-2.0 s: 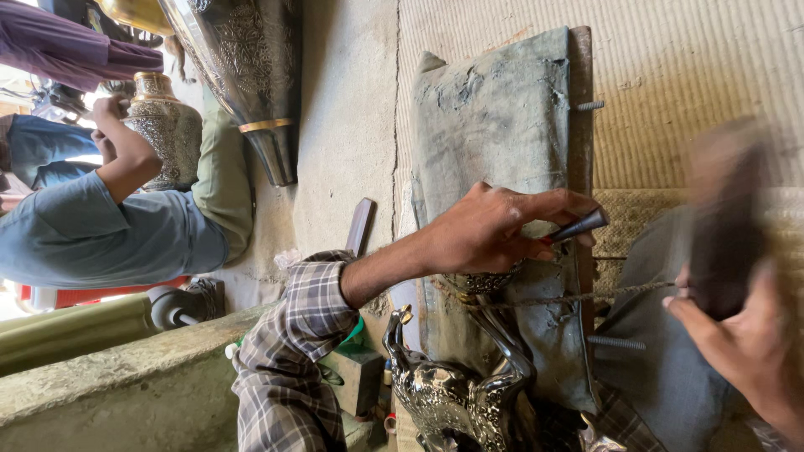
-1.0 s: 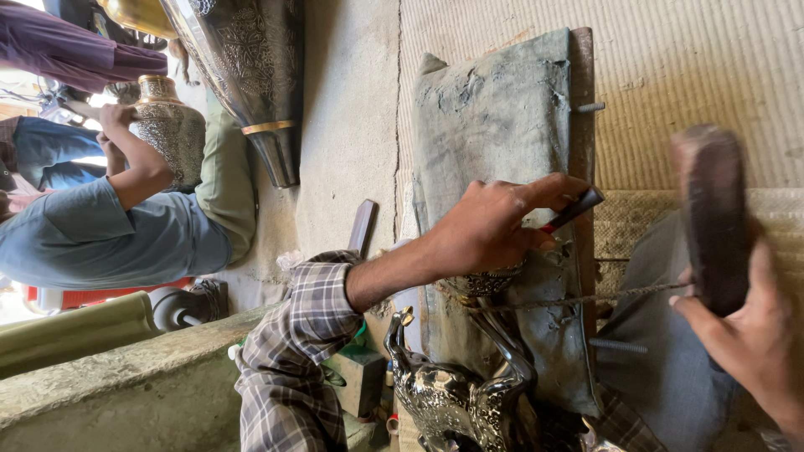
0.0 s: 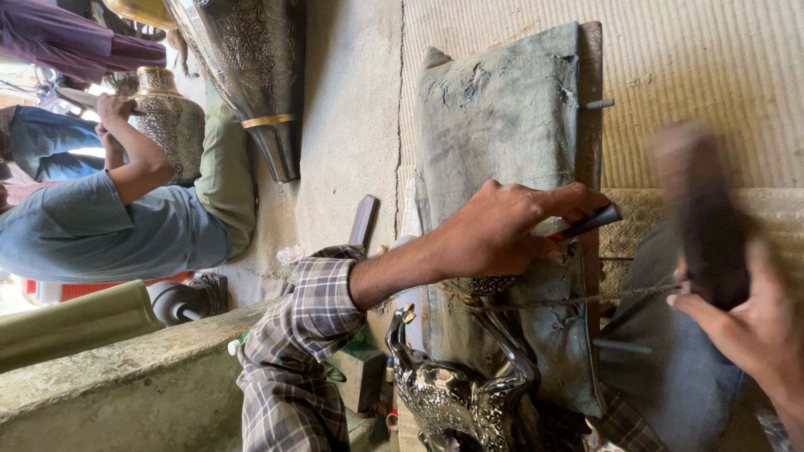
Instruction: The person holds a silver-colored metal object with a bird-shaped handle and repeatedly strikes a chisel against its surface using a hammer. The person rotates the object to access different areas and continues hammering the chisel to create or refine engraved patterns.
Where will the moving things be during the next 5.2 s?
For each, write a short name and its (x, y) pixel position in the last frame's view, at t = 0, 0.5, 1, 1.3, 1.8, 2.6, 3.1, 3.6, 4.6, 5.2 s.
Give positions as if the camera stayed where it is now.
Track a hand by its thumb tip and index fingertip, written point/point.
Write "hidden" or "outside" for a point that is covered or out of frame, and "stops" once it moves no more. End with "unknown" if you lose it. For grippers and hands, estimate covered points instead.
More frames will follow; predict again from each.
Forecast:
dark wooden mallet block: (701, 216) (764, 298) (786, 330) (672, 244) (725, 232) (738, 227) (681, 245) (703, 227) (801, 317) (697, 238)
metal chisel with red band: (587, 225) (555, 219) (568, 240) (569, 239) (570, 242) (572, 243) (573, 232) (581, 230) (543, 233) (546, 244)
left hand: (556, 237)/(602, 202) (538, 244)/(565, 196) (542, 256)/(580, 216) (538, 256)/(581, 218) (544, 263)/(584, 222) (545, 262)/(586, 223) (549, 250)/(589, 214) (552, 249)/(595, 212) (526, 261)/(557, 218) (524, 257)/(559, 225)
right hand: (677, 296)/(696, 256) (688, 311)/(727, 310) (737, 314)/(747, 321) (692, 308)/(726, 262) (683, 304)/(721, 262) (686, 297)/(718, 263) (687, 302)/(722, 241) (675, 293)/(698, 266) (737, 323)/(754, 327) (678, 304)/(724, 240)

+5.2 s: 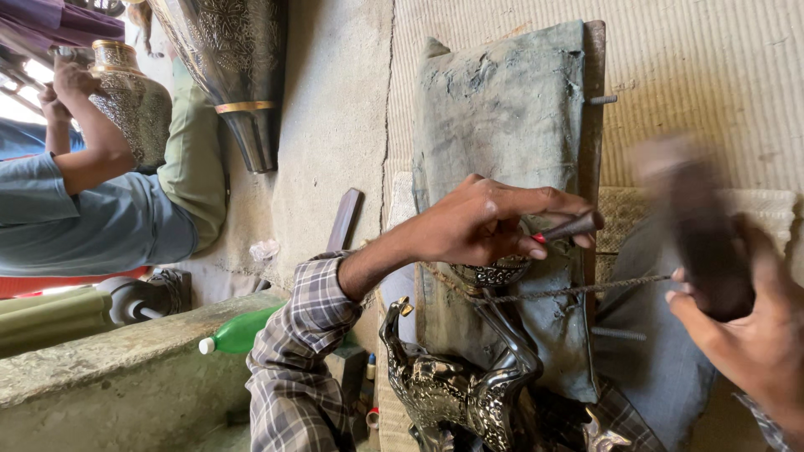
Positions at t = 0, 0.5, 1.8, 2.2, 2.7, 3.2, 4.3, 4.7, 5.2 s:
dark wooden mallet block: (696, 229) (692, 233) (694, 227) (689, 223) (743, 301) (774, 243) (768, 201) (766, 207) (688, 242)
metal chisel with red band: (564, 230) (566, 233) (574, 219) (579, 228) (534, 206) (545, 227) (544, 239) stops
left hand: (540, 244)/(581, 210) (542, 258)/(580, 216) (549, 244)/(584, 206) (554, 247)/(596, 211) (522, 233)/(548, 183) (528, 250)/(563, 207) (524, 264)/(562, 222) (518, 265)/(565, 223) (515, 261)/(557, 221)
right hand: (676, 291)/(723, 230) (676, 287)/(723, 232) (692, 287)/(720, 241) (682, 287)/(709, 254) (668, 303)/(727, 288) (702, 304)/(731, 305) (690, 295)/(732, 251) (686, 295)/(717, 265) (700, 296)/(731, 256)

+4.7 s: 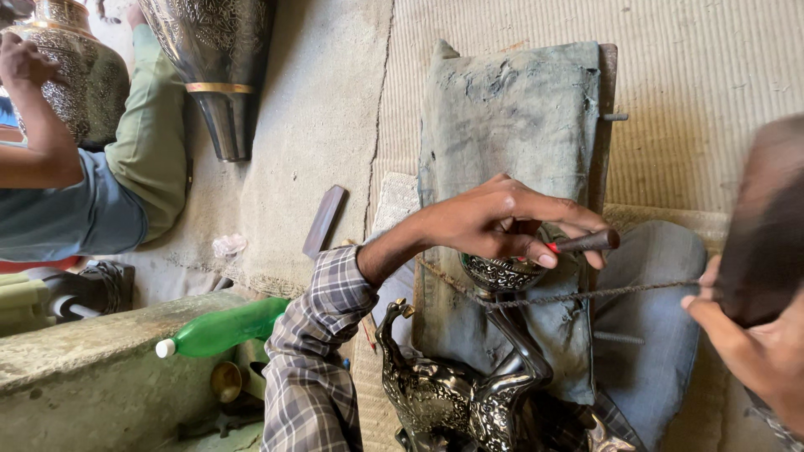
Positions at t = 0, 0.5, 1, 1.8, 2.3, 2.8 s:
dark wooden mallet block: (766, 223) (690, 253) (759, 223) (742, 296) (749, 366) (714, 255)
metal chisel with red band: (584, 242) (583, 240) (590, 223) (560, 204) (566, 235) (568, 235)
left hand: (556, 266)/(608, 226) (553, 262)/(600, 224) (567, 253)/(611, 208) (547, 241)/(579, 184) (540, 257)/(584, 215) (542, 257)/(586, 214)
right hand: (690, 302)/(720, 274) (699, 303)/(730, 267) (697, 289)/(725, 284) (663, 307)/(737, 274) (737, 341)/(744, 342) (707, 320)/(765, 265)

